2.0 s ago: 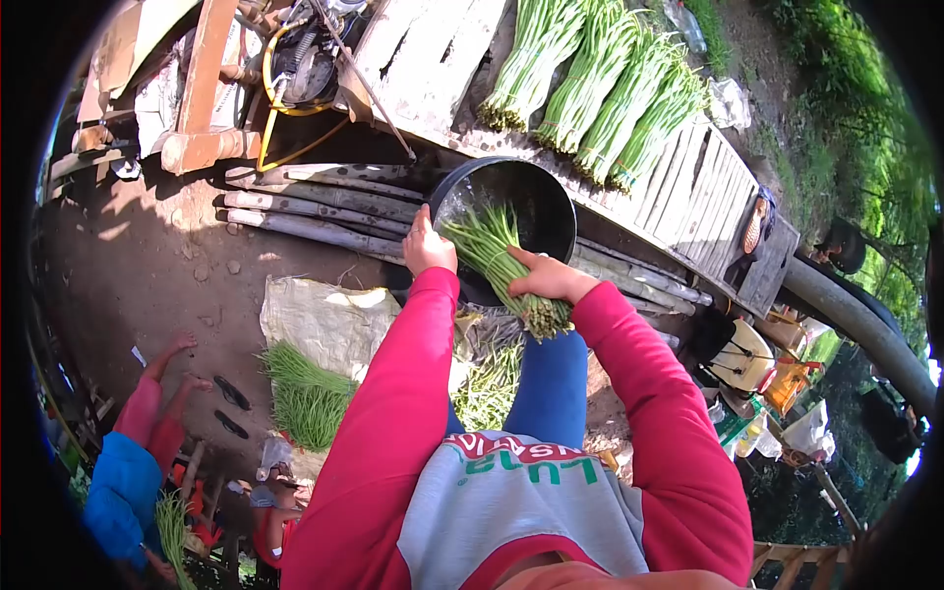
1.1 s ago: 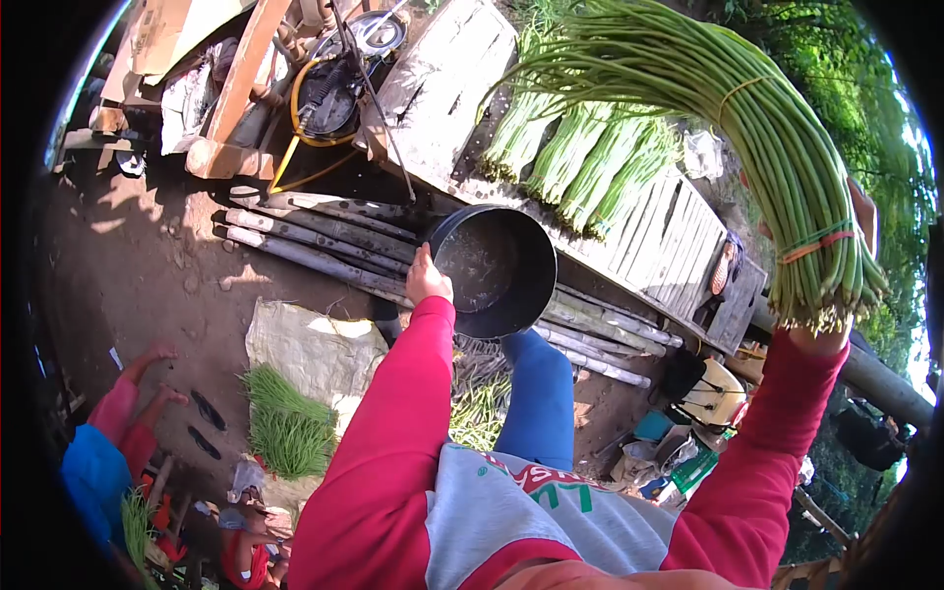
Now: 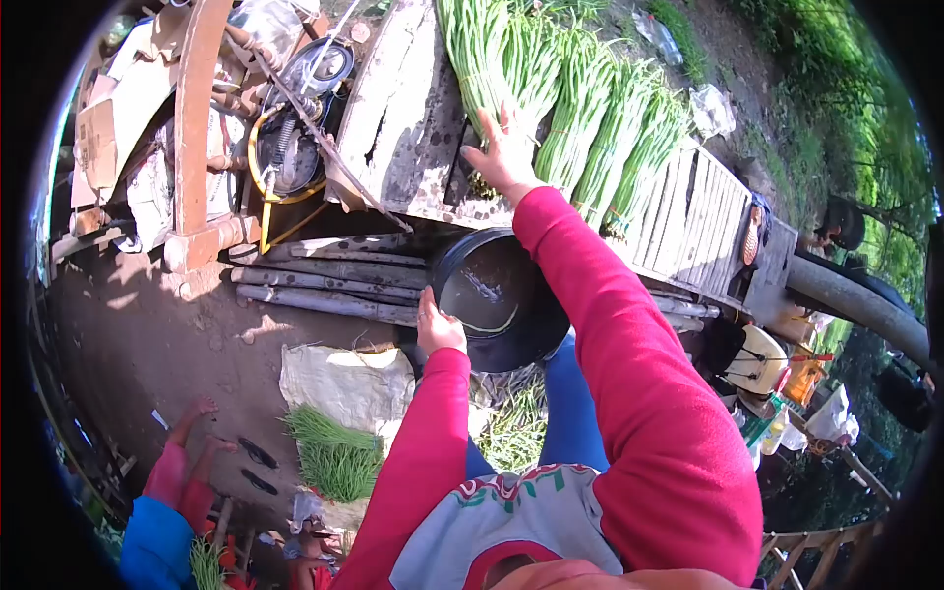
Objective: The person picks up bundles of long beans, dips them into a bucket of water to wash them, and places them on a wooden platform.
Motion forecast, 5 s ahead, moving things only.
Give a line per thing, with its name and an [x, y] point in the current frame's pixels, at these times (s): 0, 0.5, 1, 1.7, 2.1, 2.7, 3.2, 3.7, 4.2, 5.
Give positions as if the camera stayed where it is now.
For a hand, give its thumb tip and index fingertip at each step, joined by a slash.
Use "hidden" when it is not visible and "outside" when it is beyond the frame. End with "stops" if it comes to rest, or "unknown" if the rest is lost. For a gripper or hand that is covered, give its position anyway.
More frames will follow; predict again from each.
long bean bundle with orange bands: [478, 74] [501, 79] [501, 79] hidden hidden hidden hidden hidden hidden hidden
black plastic bucket: [499, 298] [470, 272] [440, 204] [496, 273] [492, 301] hidden hidden hidden hidden hidden
long bean bundle with yellow band: hidden hidden hidden hidden hidden [339, 514] [342, 498] [363, 529] [363, 537] [340, 479]
left hand: [440, 315]/[427, 288] [443, 310]/[433, 287] [431, 266]/[404, 267] [499, 404]/[510, 388] [485, 431]/[491, 420] [375, 520]/[397, 512] [341, 502]/[356, 492] [358, 531]/[364, 523] [367, 518]/[382, 521] [356, 484]/[366, 475]
right hand: [466, 151]/[478, 111] [565, 479]/[574, 471] [428, 510]/[430, 503] [322, 486]/[315, 482] [337, 508]/[323, 500] [336, 513]/[320, 499] [341, 489]/[329, 484] [358, 528]/[350, 526] [355, 533]/[351, 529] [331, 448]/[346, 440]

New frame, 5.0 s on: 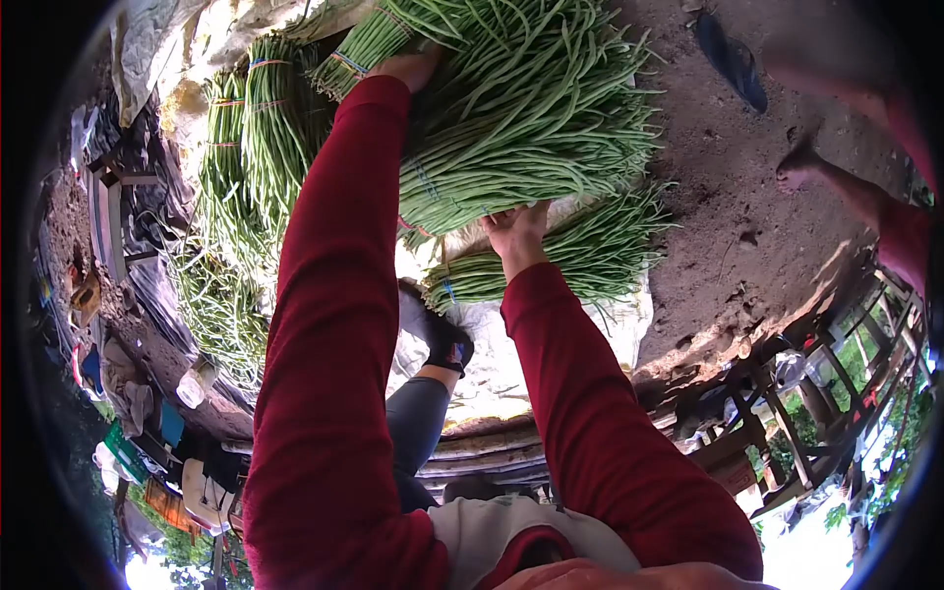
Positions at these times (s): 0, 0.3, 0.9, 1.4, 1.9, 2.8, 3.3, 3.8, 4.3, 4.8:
stack of long bean bundles: [509, 133] [502, 146] [488, 151] [493, 148] [482, 167] [463, 335] [407, 423] [380, 405] stops
long bean bundle with blue bands: [494, 170] [504, 192] [489, 188] [510, 197] [501, 215] [484, 389] [395, 453] [349, 449] [360, 443] outside
long bean bundle with yellow band: [509, 52] [498, 71] [500, 91] [472, 78] [445, 102] hidden hidden hidden hidden hidden
left hand: [442, 42]/[413, 59] [411, 80]/[389, 78] [383, 138]/[350, 82] [374, 45]/[378, 53] [349, 106]/[374, 105] [423, 369]/[385, 329] [381, 463]/[357, 431] [423, 457]/[403, 451] [475, 586]/[471, 588] [484, 575]/[486, 568]
right hand: [556, 192]/[512, 189] [558, 190]/[527, 169] [556, 196]/[529, 206] [545, 186]/[517, 181] [546, 191]/[510, 183] unknown

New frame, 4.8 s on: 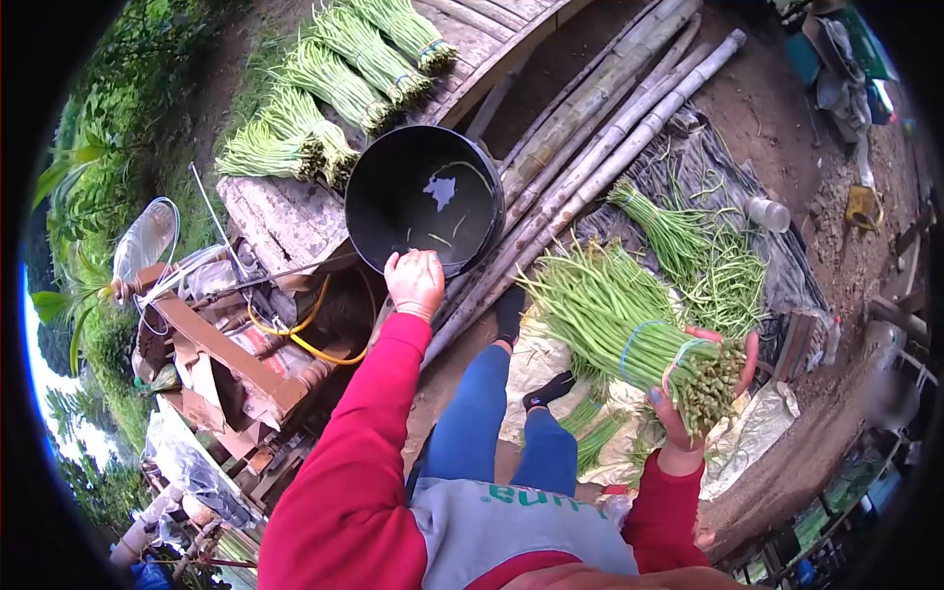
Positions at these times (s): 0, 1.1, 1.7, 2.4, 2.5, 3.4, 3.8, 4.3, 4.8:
long bean bundle with blue bands: [634, 332] [390, 208] [398, 207] [381, 207] [366, 212] [433, 242] [443, 257] [470, 279] [451, 265]
left hand: [433, 257]/[433, 259] [435, 259]/[434, 260] [433, 261]/[430, 269] [440, 258]/[438, 253] [446, 260]/[443, 247] [410, 212]/[447, 211] [426, 244]/[429, 225] [425, 217]/[434, 218] [442, 237]/[403, 249]
right hand: [654, 389]/[757, 333] [375, 247]/[373, 157] [397, 227]/[377, 169] [375, 230]/[368, 163] [360, 234]/[345, 158] [427, 303]/[407, 249] [460, 259]/[468, 234] [460, 324]/[476, 277] [446, 332]/[444, 255]

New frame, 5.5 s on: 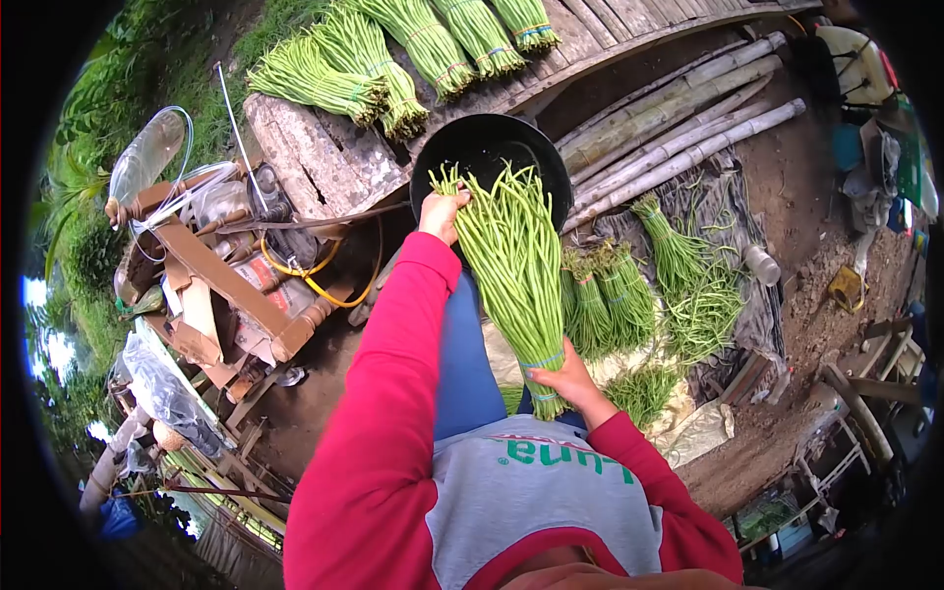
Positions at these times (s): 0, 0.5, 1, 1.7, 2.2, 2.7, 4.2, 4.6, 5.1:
long bean bundle with blue bands: [521, 283] [521, 283] [519, 275] [520, 290] [520, 286] [521, 282] [519, 299] [524, 256] [492, 216]
left hand: [466, 191]/[466, 182] [464, 170]/[476, 179] [485, 180]/[483, 194] [529, 257]/[488, 218] [505, 232]/[486, 190] [535, 260]/[528, 248] [510, 201]/[498, 205] [437, 170]/[430, 156] [421, 197]/[406, 170]
right hand: [529, 372]/[545, 334] [526, 378]/[546, 329] [530, 378]/[566, 322] [528, 385]/[550, 322] [527, 383]/[551, 323] [527, 382]/[552, 323] [528, 384]/[562, 313] [539, 278]/[545, 247] [513, 210]/[510, 214]

